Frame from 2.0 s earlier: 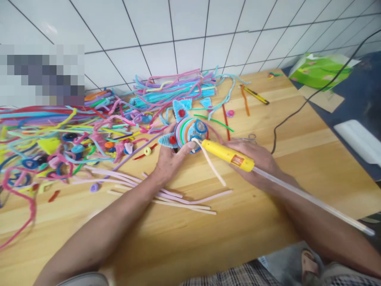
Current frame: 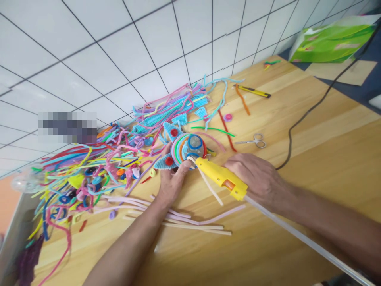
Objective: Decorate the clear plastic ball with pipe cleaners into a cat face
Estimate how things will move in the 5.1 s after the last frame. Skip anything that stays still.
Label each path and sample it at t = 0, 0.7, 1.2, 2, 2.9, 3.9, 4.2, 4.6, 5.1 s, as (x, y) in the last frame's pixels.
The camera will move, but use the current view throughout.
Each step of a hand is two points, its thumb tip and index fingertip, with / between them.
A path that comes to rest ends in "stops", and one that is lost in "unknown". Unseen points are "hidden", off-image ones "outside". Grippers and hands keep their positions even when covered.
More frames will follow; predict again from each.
yellow hot glue gun: (223, 178) (223, 178) (223, 177) (227, 177) (286, 106) (289, 111) stops
pale pink pipe cleaner: (207, 182) (207, 182) (207, 182) (210, 183) (215, 165) (196, 155) stops
left hand: (188, 160)/(172, 141) (189, 160)/(175, 143) (189, 160)/(174, 140) (189, 159)/(175, 141) (193, 159)/(182, 140) (197, 161)/(183, 138) (197, 159)/(183, 138) (198, 159)/(181, 135) (199, 160)/(183, 138)
right hand: (236, 171)/(224, 177) (236, 171)/(222, 179) (236, 172)/(225, 179) (237, 169)/(225, 173) (276, 118)/(281, 119) (209, 161)/(195, 155) (211, 162)/(195, 154) stops

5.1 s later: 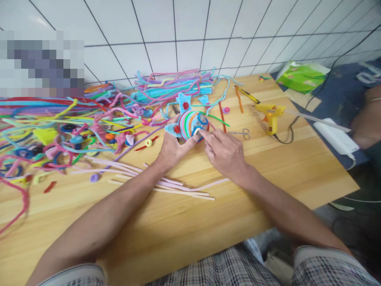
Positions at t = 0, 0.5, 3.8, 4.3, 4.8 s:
left hand: (202, 134)/(189, 115) (202, 140)/(193, 124) unknown
right hand: (209, 141)/(196, 130) (208, 141)/(196, 130) (202, 141)/(192, 127) stops

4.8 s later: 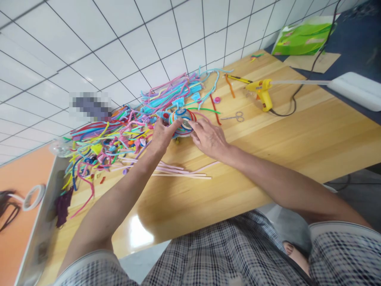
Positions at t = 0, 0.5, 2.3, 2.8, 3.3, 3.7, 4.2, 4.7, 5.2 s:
left hand: (182, 116)/(171, 121) (184, 119)/(171, 125) (181, 124)/(174, 129) (182, 123)/(174, 128) (173, 123)/(169, 132) (155, 121)/(156, 134) (171, 122)/(165, 132) (182, 126)/(184, 110) (182, 127)/(181, 117)
right hand: (194, 133)/(186, 121) (190, 138)/(184, 122) (187, 132)/(184, 127) (187, 132)/(184, 127) (185, 133)/(184, 128) (186, 133)/(184, 127) (187, 133)/(185, 126) (187, 133)/(185, 126) (197, 127)/(192, 127)

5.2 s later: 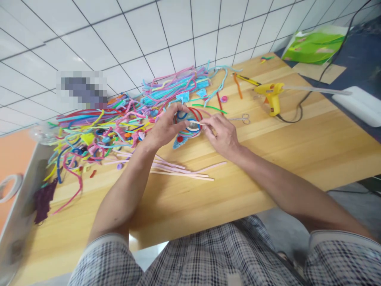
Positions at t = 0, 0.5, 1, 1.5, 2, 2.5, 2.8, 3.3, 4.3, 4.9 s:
left hand: (187, 124)/(187, 113) (188, 124)/(188, 114) (187, 123)/(187, 113) (186, 119)/(186, 113) (184, 123)/(187, 113) (191, 122)/(185, 112) (190, 122)/(185, 113) (190, 125)/(184, 112) (198, 126)/(194, 116) (194, 119)/(184, 104)
right hand: (203, 125)/(198, 124) (202, 129)/(195, 128) (202, 131)/(193, 127) (202, 132)/(192, 127) (202, 132)/(192, 127) (200, 132)/(194, 128) (201, 132)/(194, 130) (203, 132)/(196, 131) (204, 130)/(197, 129) (203, 123)/(200, 118)

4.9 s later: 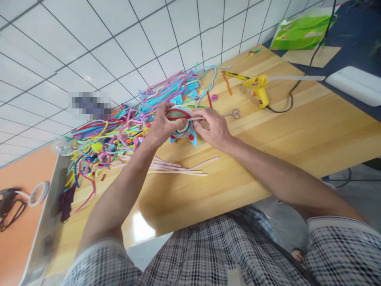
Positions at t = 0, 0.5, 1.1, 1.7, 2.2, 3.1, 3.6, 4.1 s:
pale pink pipe cleaner: (194, 119) (192, 127) (189, 130) (191, 129) (194, 130) stops
left hand: (184, 120)/(175, 107) (186, 130)/(168, 113) (187, 132)/(169, 114) (186, 134)/(171, 115) (188, 136)/(167, 115) (190, 135)/(166, 117) (190, 135)/(168, 117) (191, 135)/(170, 116)
right hand: (193, 123)/(189, 118) (190, 128)/(190, 128) (190, 131)/(189, 133) (190, 129)/(191, 133) (187, 131)/(190, 132) (193, 131)/(191, 134) (193, 132)/(192, 134) (193, 131)/(189, 131)

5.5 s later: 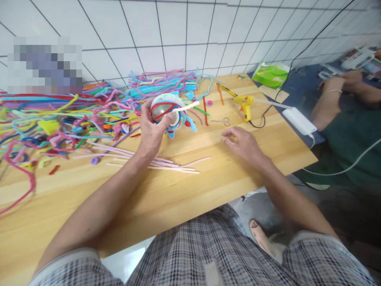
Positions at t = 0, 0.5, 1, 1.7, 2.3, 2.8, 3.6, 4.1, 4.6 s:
pipe-cleaner-decorated plastic ball: (167, 111) (150, 99) (149, 101) (155, 105) (159, 109) (159, 106) (168, 110) (173, 113) (176, 117)
pale pink pipe cleaner: (186, 107) (172, 93) (170, 93) (175, 99) (179, 103) (185, 105) (192, 112) (203, 120) (207, 124)
pliers with yellow-green handles: hidden (168, 125) (191, 109) (211, 137) (230, 118) (219, 131) (211, 123) (205, 122) (204, 124)
left hand: (172, 114)/(157, 99) (158, 103)/(134, 86) (159, 104)/(136, 91) unknown
right hand: (222, 139)/(222, 138) (187, 119)/(182, 110) (198, 95)/(198, 96) (225, 137)/(220, 134) (247, 117)/(215, 135) (215, 146)/(214, 146) (215, 131)/(219, 106) (209, 128)/(213, 102) (208, 128)/(213, 104)

